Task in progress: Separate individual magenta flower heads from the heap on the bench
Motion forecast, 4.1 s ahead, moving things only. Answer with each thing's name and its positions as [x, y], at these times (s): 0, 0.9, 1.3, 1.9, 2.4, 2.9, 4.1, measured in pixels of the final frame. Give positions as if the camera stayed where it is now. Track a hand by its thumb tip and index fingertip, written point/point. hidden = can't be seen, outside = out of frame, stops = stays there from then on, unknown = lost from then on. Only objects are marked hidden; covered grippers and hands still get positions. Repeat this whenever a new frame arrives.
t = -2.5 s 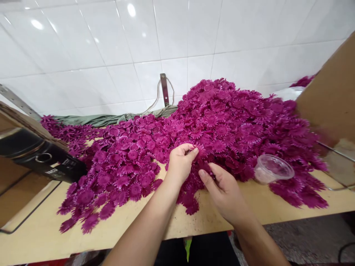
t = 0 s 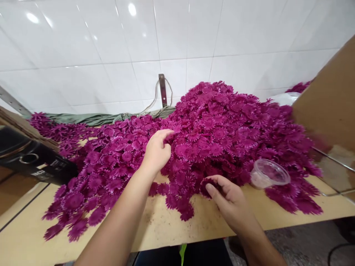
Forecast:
small stack of magenta flower heads: [209, 186] [186, 222] [210, 182] [197, 183] [200, 189] [195, 187] [210, 181]
left hand: [169, 147]/[177, 134] [165, 135]/[169, 141] [177, 147]/[181, 141] [186, 163]/[187, 169] [171, 150]/[175, 139] [197, 196]/[201, 189] [193, 172]/[199, 167]
right hand: [206, 183]/[202, 185] [189, 202]/[196, 215] [205, 176]/[204, 185] [191, 187]/[194, 198] [195, 188]/[191, 185] [195, 182]/[201, 197] [208, 180]/[205, 183]

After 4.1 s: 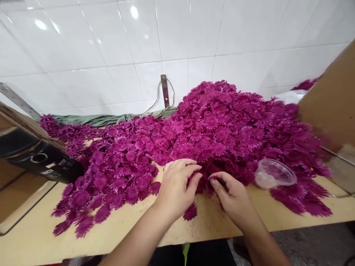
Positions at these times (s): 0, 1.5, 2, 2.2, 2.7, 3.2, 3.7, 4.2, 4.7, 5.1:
small clump of magenta flower heads: hidden [186, 178] [177, 177] [180, 178] [178, 176] [179, 178] [173, 174] [179, 174] [176, 176] [169, 175]
left hand: [195, 171]/[201, 167] [187, 183]/[187, 189] [178, 176]/[175, 186] [181, 185]/[179, 196] [183, 179]/[178, 176] [183, 176]/[175, 187] [173, 174]/[166, 187] [178, 173]/[181, 172] [174, 175]/[171, 188] [173, 176]/[171, 181]
right hand: [210, 179]/[207, 182] [191, 168]/[191, 173] [175, 178]/[175, 175] [192, 152]/[193, 161] [180, 179]/[176, 171] [180, 183]/[182, 176] [190, 159]/[193, 163] [182, 165]/[184, 171] [196, 145]/[196, 151] [183, 159]/[182, 152]

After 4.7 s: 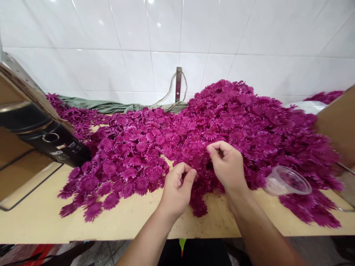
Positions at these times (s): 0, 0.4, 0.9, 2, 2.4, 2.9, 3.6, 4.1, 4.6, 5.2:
small clump of magenta flower heads: [194, 173] [187, 171] [188, 171] [188, 172] [190, 170] [188, 171] [184, 172] [198, 171] [197, 168] [203, 171]
left hand: [193, 172]/[189, 184] [192, 173]/[187, 177] [191, 171]/[184, 180] [191, 169]/[181, 183] [193, 173]/[184, 184] [193, 172]/[184, 181] [183, 168]/[182, 177] [198, 172]/[197, 167] [201, 168]/[196, 166] [206, 169]/[195, 169]
right hand: [216, 144]/[215, 150] [203, 156]/[200, 149] [195, 176]/[195, 168] [189, 180]/[190, 180] [199, 165]/[202, 168] [209, 154]/[209, 149] [219, 147]/[222, 150] [201, 164]/[204, 166] [198, 167]/[195, 166] [196, 179]/[195, 173]

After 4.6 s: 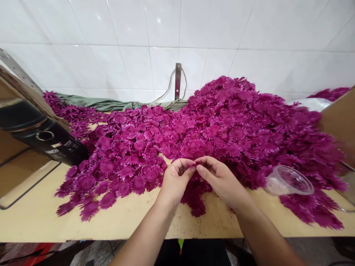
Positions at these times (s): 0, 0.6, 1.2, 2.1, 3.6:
heap of magenta flower heads: [240, 128] [240, 128] [240, 128] [240, 128] [226, 125]
left hand: [199, 167]/[193, 165] [203, 168]/[192, 168] [200, 163]/[192, 159] [212, 162]/[221, 160] [184, 120]/[177, 118]
right hand: [196, 166]/[193, 165] [193, 178]/[193, 172] [222, 145]/[222, 140] [235, 146]/[226, 140] [230, 163]/[237, 139]

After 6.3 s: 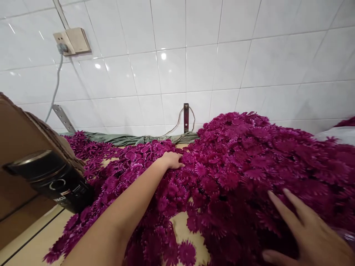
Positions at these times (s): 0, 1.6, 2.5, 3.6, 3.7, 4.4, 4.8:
heap of magenta flower heads: [252, 168] [229, 160] [250, 176] [248, 164] [249, 164] [256, 165] [256, 165]
handful of magenta flower heads: hidden hidden hidden [203, 153] [200, 146] [197, 130] [196, 137]
left hand: [185, 166]/[182, 159] [180, 176]/[181, 166] [175, 186]/[174, 173] [175, 182]/[180, 176] [178, 181]/[183, 178] [194, 176]/[193, 178] [192, 176]/[191, 180]
right hand: [266, 240]/[270, 196] [186, 145]/[189, 133] outside/[224, 240] [201, 162]/[202, 161] [196, 156]/[198, 156] [190, 140]/[193, 135] [193, 145]/[197, 133]

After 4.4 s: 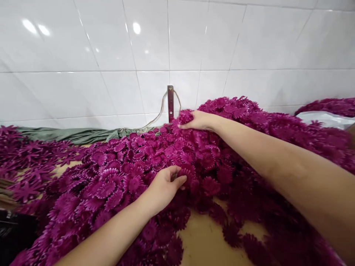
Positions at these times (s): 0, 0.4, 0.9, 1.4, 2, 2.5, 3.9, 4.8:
handful of magenta flower heads: [185, 118] [186, 127] hidden hidden hidden hidden hidden hidden
layered magenta flower head: [186, 174] [183, 184] [252, 265] [242, 252] [219, 229] [218, 241] outside [230, 250]
left hand: [187, 177]/[186, 181] [186, 183]/[184, 187] [242, 242]/outside outside/[235, 221] [222, 230]/[225, 230] [222, 231]/[219, 260] outside [238, 248]/[230, 255]
right hand: [178, 131]/[180, 125] [183, 138]/[186, 122] outside/[243, 263] [250, 254]/outside [241, 242]/[239, 239] [225, 255]/[215, 230] [243, 233]/[229, 203] [229, 242]/[221, 241]

